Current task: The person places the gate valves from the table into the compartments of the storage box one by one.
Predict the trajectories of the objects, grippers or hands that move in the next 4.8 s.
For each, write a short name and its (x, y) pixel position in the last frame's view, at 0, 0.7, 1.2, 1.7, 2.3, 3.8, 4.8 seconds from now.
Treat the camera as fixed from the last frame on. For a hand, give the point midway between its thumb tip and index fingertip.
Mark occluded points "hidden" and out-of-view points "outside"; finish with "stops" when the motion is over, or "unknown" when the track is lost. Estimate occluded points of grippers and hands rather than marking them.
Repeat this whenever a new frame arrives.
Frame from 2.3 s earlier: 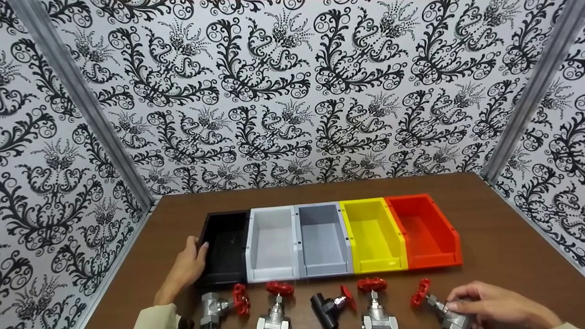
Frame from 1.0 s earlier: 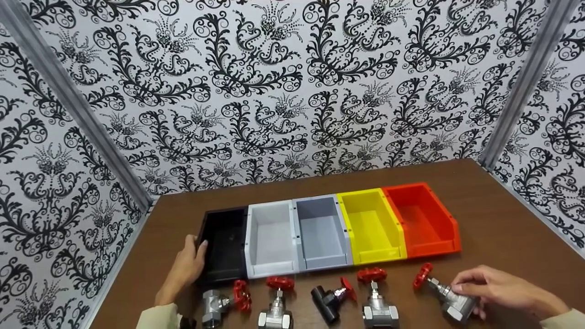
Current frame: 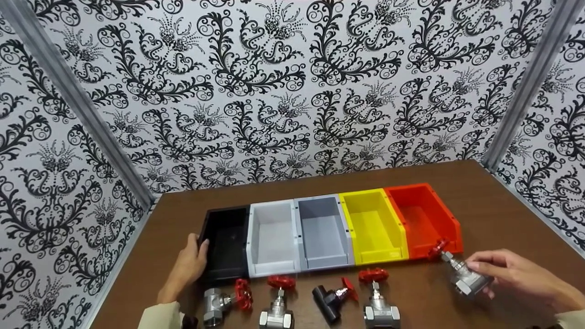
silver gate valve with red handwheel: (459, 268) (457, 242) (450, 234) (442, 228) (433, 222) (417, 221) (415, 224)
right hand: (471, 273) (469, 248) (461, 239) (451, 232) (440, 226) (423, 222) (417, 226)

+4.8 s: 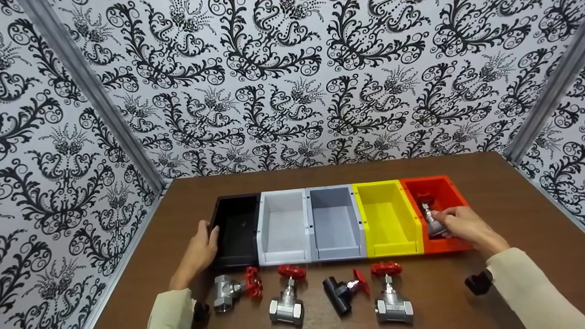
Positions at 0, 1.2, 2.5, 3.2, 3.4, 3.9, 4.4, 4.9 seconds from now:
right hand: (434, 220) (437, 223) (443, 222) (448, 217) (451, 220) (444, 244) (427, 261) (407, 278)

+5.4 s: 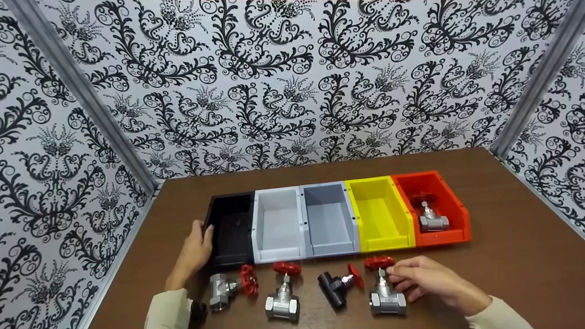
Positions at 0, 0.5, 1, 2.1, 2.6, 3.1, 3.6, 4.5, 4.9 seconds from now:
silver gate valve with red handwheel: (384, 286) (384, 286) (384, 286) (380, 289) (387, 285) (387, 285) (385, 285) (390, 272) (390, 263)
right hand: (389, 277) (382, 279) (381, 282) (378, 286) (381, 276) (383, 284) (381, 289) (384, 274) (386, 264)

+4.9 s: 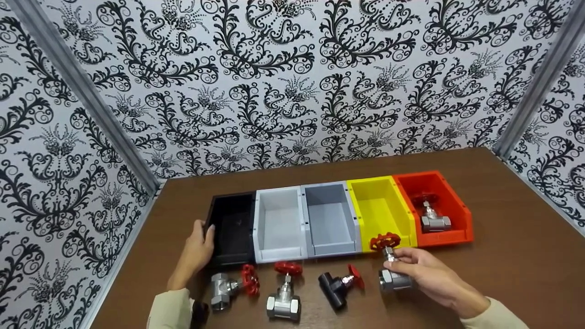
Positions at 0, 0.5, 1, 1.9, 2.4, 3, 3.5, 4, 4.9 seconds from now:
silver gate valve with red handwheel: (391, 263) (393, 244) (390, 229) (382, 218) (382, 215) (380, 211) (375, 212) stops
right hand: (387, 264) (388, 246) (386, 230) (380, 218) (380, 215) (378, 211) (374, 212) stops

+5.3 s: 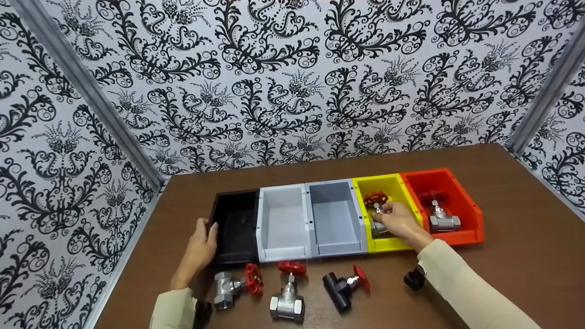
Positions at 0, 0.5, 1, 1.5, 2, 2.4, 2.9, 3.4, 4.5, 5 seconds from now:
right hand: (378, 215) (379, 215) (380, 214) (380, 213) (380, 214) (381, 215) (384, 217) (381, 229) (360, 294) (359, 285)

